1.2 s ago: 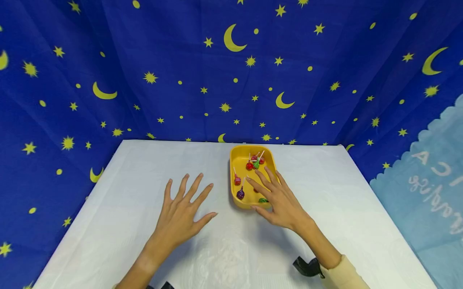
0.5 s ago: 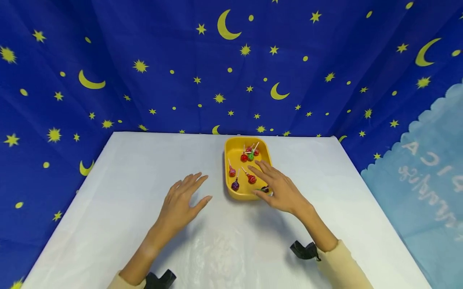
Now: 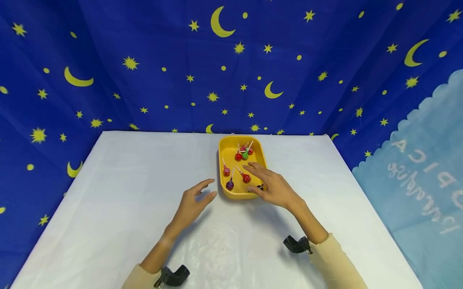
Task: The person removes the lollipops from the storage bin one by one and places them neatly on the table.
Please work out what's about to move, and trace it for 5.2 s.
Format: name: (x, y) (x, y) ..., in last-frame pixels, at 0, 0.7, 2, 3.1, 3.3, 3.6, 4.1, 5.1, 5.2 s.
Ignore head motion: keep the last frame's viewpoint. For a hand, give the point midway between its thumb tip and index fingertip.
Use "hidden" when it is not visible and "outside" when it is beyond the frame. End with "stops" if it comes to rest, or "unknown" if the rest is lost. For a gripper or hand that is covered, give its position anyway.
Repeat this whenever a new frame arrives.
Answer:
purple lollipop: (230, 185) (230, 185) (230, 185) hidden hidden (233, 178) (233, 177) (217, 168) (213, 167)
left hand: (213, 186) (231, 191) (228, 182) (232, 182) (232, 182) (233, 180) (230, 177) (212, 166) (208, 165)
right hand: (243, 178) (236, 175) (268, 180) (265, 184) stops

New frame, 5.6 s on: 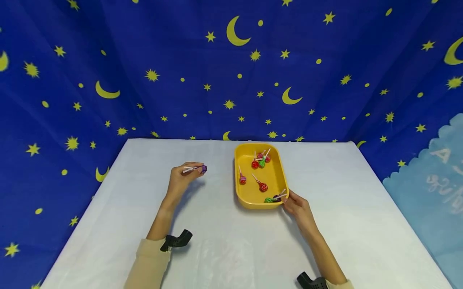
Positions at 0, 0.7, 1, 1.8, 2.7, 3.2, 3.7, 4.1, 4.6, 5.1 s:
purple lollipop: (203, 169) (183, 163) (180, 163) (176, 165) stops
left hand: (201, 169) (185, 162) (182, 161) (178, 164) (178, 163) (177, 163) (192, 158) (230, 167) (257, 179) (270, 186)

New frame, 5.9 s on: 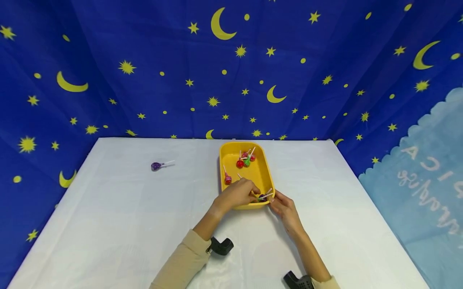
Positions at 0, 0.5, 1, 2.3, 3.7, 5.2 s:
green lollipop: (256, 200) (256, 199) (256, 201) (254, 187) (218, 170) (150, 170)
left hand: (258, 200) (257, 200) (256, 202) (255, 188) (218, 171) (149, 171)

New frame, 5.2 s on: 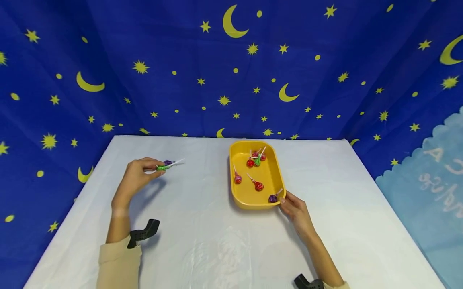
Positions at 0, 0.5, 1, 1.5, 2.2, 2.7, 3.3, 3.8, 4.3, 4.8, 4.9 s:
green lollipop: (162, 168) (162, 172) (165, 177) (167, 180) stops
left hand: (161, 169) (161, 173) (164, 178) (165, 180) (168, 180) (168, 179) (168, 176) (182, 176) (213, 170) (243, 177) (251, 181)

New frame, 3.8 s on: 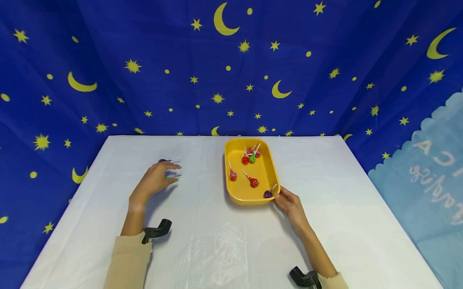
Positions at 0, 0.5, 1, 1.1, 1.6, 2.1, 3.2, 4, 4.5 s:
purple lollipop: (268, 193) (268, 193) (268, 193) (268, 193) (268, 193) (268, 193) (270, 190) (267, 185) (260, 181)
left hand: (177, 174) (207, 168) (238, 174) (245, 178) (264, 191) (268, 193) (268, 194) (265, 191) (262, 183)

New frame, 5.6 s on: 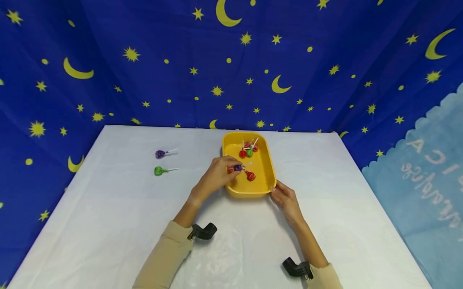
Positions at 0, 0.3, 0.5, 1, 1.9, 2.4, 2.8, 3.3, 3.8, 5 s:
purple lollipop: (238, 168) (228, 169) (226, 169) (207, 170) (172, 173) (159, 183) (162, 188) stops
left hand: (240, 169) (230, 170) (228, 170) (209, 170) (172, 176) (160, 187) (161, 191) (162, 189) (162, 184) (233, 171)

